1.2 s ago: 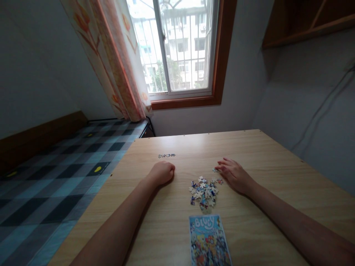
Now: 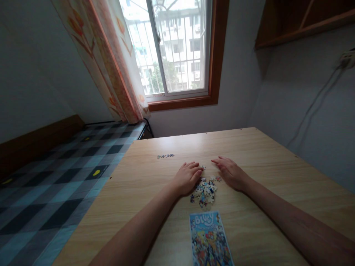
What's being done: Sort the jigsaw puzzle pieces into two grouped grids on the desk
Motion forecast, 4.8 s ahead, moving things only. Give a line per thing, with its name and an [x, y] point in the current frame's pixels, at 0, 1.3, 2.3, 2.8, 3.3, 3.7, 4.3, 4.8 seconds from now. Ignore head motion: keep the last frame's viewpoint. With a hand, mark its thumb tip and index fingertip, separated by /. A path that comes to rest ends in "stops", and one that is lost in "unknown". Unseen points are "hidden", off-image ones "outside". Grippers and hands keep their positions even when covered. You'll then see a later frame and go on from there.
pale blue-white puzzle piece: [203, 168] hidden [154, 159] stops
left hand: [201, 171]/[204, 170] [150, 160]/[152, 161] [151, 160]/[155, 159] [151, 160]/[156, 159] [151, 160]/[156, 158] [152, 160]/[156, 159] [151, 159]/[158, 159] [167, 170]/[169, 175]
right hand: [218, 165]/[211, 162] [221, 164]/[214, 168] [219, 165]/[215, 170] [219, 166]/[215, 171] [219, 166]/[215, 171] [219, 166]/[215, 171] [219, 170]/[214, 169] [219, 173]/[212, 171]

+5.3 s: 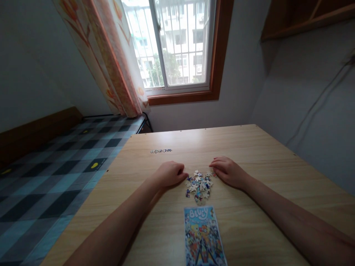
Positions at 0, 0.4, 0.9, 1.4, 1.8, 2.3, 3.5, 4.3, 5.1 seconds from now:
dark blue puzzle piece: [188, 177] [184, 174] [180, 173] [152, 162] [149, 160] hidden hidden hidden [150, 156]
left hand: [187, 175]/[179, 177] [183, 171]/[178, 175] [178, 170]/[180, 172] [153, 159]/[146, 162] [147, 158]/[147, 159] [150, 158]/[152, 160] stops

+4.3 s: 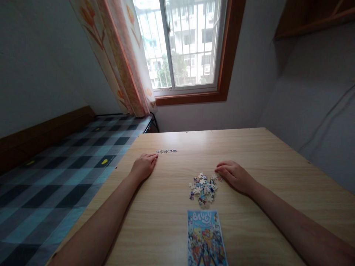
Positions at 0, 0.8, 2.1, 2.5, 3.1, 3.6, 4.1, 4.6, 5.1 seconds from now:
left hand: [156, 159]/[159, 157] [156, 159]/[158, 157] [152, 160]/[158, 155] [153, 159]/[158, 155] [179, 176]/[183, 177] [190, 193]/[181, 195] [188, 193]/[181, 195] [191, 195]/[182, 195] [188, 193]/[181, 194]
right hand: [220, 169]/[215, 173] [220, 168]/[215, 173] [220, 169]/[215, 173] [220, 169]/[216, 173] [221, 168]/[215, 172] [220, 169]/[216, 173] [220, 170]/[215, 173] [212, 189]/[206, 189] [207, 205]/[202, 204]

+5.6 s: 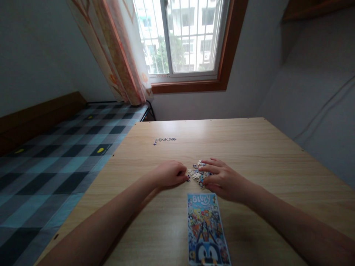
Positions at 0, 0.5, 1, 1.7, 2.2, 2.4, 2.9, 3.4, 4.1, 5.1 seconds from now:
dark purple and white puzzle piece: hidden hidden hidden hidden hidden hidden [204, 178] [205, 177] [203, 179] [215, 162]
right hand: [207, 185]/[203, 187] [213, 167]/[213, 168] [215, 165]/[210, 161] [205, 183]/[201, 181] [204, 183]/[204, 181] [205, 182]/[203, 180] [205, 182]/[204, 177] [205, 179]/[205, 177] [204, 180]/[203, 178] [216, 160]/[215, 162]

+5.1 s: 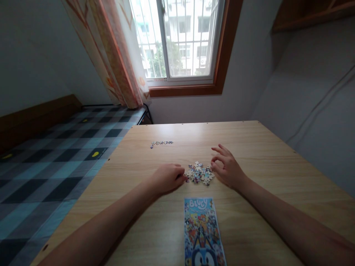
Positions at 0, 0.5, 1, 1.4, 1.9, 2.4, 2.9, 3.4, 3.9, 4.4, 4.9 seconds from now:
pink-purple puzzle piece: hidden [198, 178] [189, 172] [165, 156] [164, 157] [163, 154] [156, 150] stops
left hand: [185, 178]/[179, 182] [198, 183]/[198, 180] [190, 173]/[189, 175] [166, 155]/[166, 155] [161, 158]/[162, 159] [163, 158]/[163, 160] [153, 153]/[153, 152] [148, 149]/[151, 147] [150, 148]/[152, 148] [150, 148]/[152, 149] [153, 150]/[154, 150]
right hand: [213, 164]/[212, 165] [215, 157]/[213, 157] [216, 157]/[213, 158] [215, 158]/[213, 159] [215, 159]/[213, 159] [215, 159]/[212, 160] stops

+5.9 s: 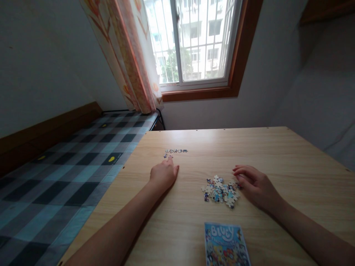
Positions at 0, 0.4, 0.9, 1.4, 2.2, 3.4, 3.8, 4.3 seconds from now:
left hand: [177, 166]/[171, 158] [176, 164]/[170, 157] [176, 164]/[170, 157] [177, 163]/[170, 158] [172, 158]/[169, 153] [163, 155]/[164, 153] [163, 152]/[163, 148] [195, 174]/[189, 180]

